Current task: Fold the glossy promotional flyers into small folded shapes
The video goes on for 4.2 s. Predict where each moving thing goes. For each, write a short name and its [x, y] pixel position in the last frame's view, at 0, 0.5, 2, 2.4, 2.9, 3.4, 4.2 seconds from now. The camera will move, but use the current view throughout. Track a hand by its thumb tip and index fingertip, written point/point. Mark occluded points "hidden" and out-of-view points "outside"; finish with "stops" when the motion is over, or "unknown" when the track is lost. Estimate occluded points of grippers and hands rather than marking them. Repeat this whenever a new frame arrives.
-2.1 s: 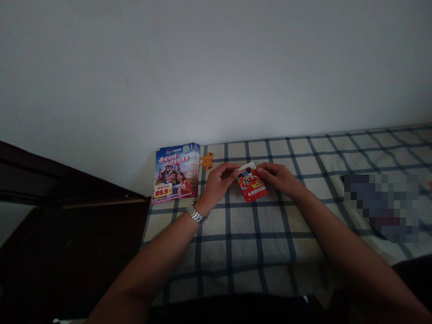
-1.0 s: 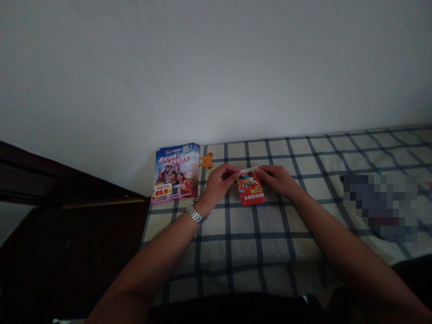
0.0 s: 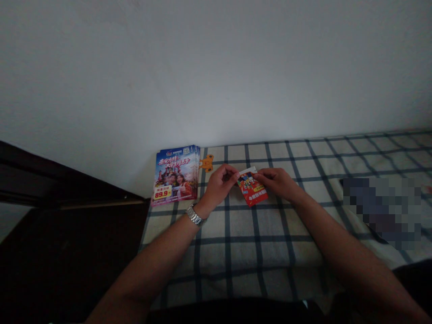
red and white folded flyer: [252, 187] [253, 192] [250, 198] [248, 193] stops
left hand: [241, 174]/[237, 175] [240, 181]/[240, 178] [246, 182]/[244, 184] [243, 178]/[241, 180] [246, 181]/[245, 183] stops
right hand: [254, 176]/[253, 184] [252, 180]/[254, 189] [248, 186]/[247, 192] [250, 183]/[250, 190] stops

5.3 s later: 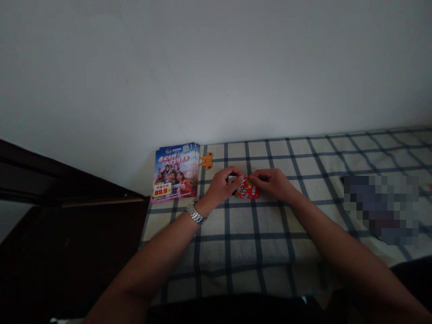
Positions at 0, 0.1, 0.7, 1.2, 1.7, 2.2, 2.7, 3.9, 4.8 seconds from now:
red and white folded flyer: [246, 188] [246, 188] [246, 189] [244, 185] [246, 186] [246, 190] [246, 189] [248, 180] [248, 171]
left hand: [243, 177]/[242, 179] [243, 178]/[241, 179] [244, 179]/[242, 181] [242, 176]/[241, 178] [243, 176]/[241, 178] [244, 179]/[243, 181] [245, 178]/[243, 180] [242, 175]/[242, 167] [247, 188]/[250, 175]
right hand: [250, 179]/[248, 183] [250, 179]/[248, 184] [251, 179]/[248, 185] [253, 177]/[250, 183] [254, 176]/[253, 183] [251, 179]/[248, 183] [252, 179]/[249, 183] [257, 172]/[254, 174] [257, 173]/[253, 169]

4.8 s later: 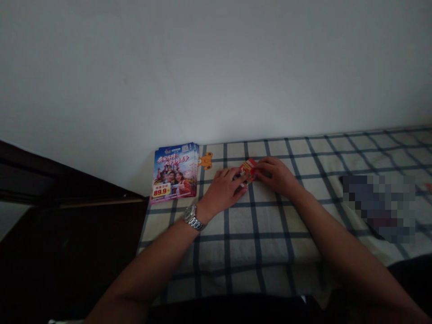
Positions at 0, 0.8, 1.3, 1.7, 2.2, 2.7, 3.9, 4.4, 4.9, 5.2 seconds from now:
left hand: [246, 188]/[250, 176] [245, 189]/[250, 184] [241, 183]/[251, 172] [239, 179]/[243, 177] [231, 180]/[240, 176] [242, 182]/[243, 177] [248, 192]/[249, 189] [249, 192]/[248, 189] [249, 193]/[254, 184] [249, 193]/[254, 183]
right hand: [257, 173]/[252, 170] [256, 176]/[248, 171] [258, 172]/[262, 172] [253, 181]/[256, 176] [254, 180]/[251, 175] [256, 184]/[251, 175] [258, 174]/[258, 173] [253, 172]/[254, 170] stops

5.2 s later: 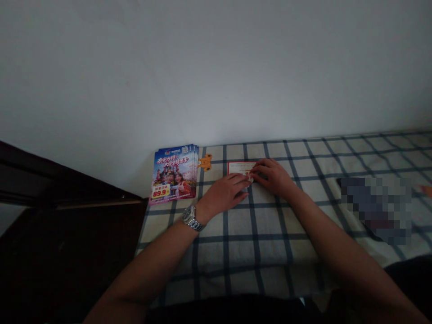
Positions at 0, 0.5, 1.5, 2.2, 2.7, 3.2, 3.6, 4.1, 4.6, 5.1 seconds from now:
left hand: [248, 194]/[253, 185] [245, 192]/[250, 184] [241, 194]/[249, 186] [239, 192]/[242, 188] [239, 193]/[245, 186] [241, 194]/[247, 186] [241, 194]/[247, 186] [242, 193]/[247, 186] [242, 195]/[249, 187] [243, 199]/[249, 188]
right hand: [253, 176]/[252, 173] [251, 176]/[246, 172] [253, 183]/[244, 179] stops

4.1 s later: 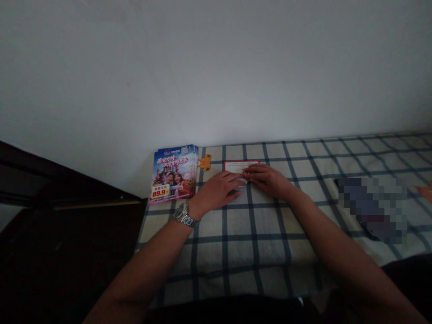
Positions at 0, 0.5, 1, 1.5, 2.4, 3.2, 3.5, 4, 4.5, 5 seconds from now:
left hand: [241, 193]/[246, 186] [242, 196]/[248, 187] [242, 199]/[248, 188] [242, 200]/[248, 189] [243, 201]/[248, 189] [242, 200]/[248, 189] [243, 201]/[248, 189] [243, 202]/[248, 190] [243, 203]/[248, 191] [240, 194]/[247, 187]
right hand: [251, 181]/[242, 179] [251, 181]/[242, 179] [250, 182]/[243, 180] [248, 182]/[244, 180] [250, 181]/[250, 181] [261, 165]/[262, 167] [260, 166]/[261, 167] [251, 178]/[250, 176] [250, 180]/[249, 176] [248, 184]/[247, 182]

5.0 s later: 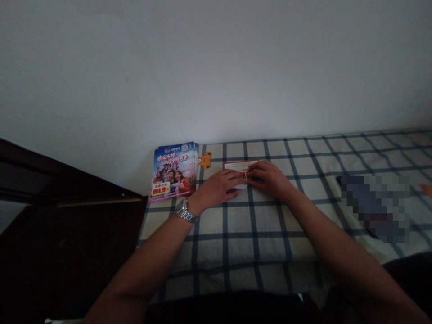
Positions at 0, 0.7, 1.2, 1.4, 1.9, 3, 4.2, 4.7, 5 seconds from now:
left hand: [240, 192]/[247, 184] [237, 189]/[245, 187] [238, 183]/[241, 176] [238, 181]/[241, 170] [240, 181]/[240, 177] [241, 187]/[245, 179] stops
right hand: [249, 182]/[248, 180] [250, 183]/[246, 180] [249, 188]/[243, 186] [249, 189]/[243, 186] [249, 187]/[244, 185] [250, 181]/[245, 176] [251, 179]/[244, 171] stops

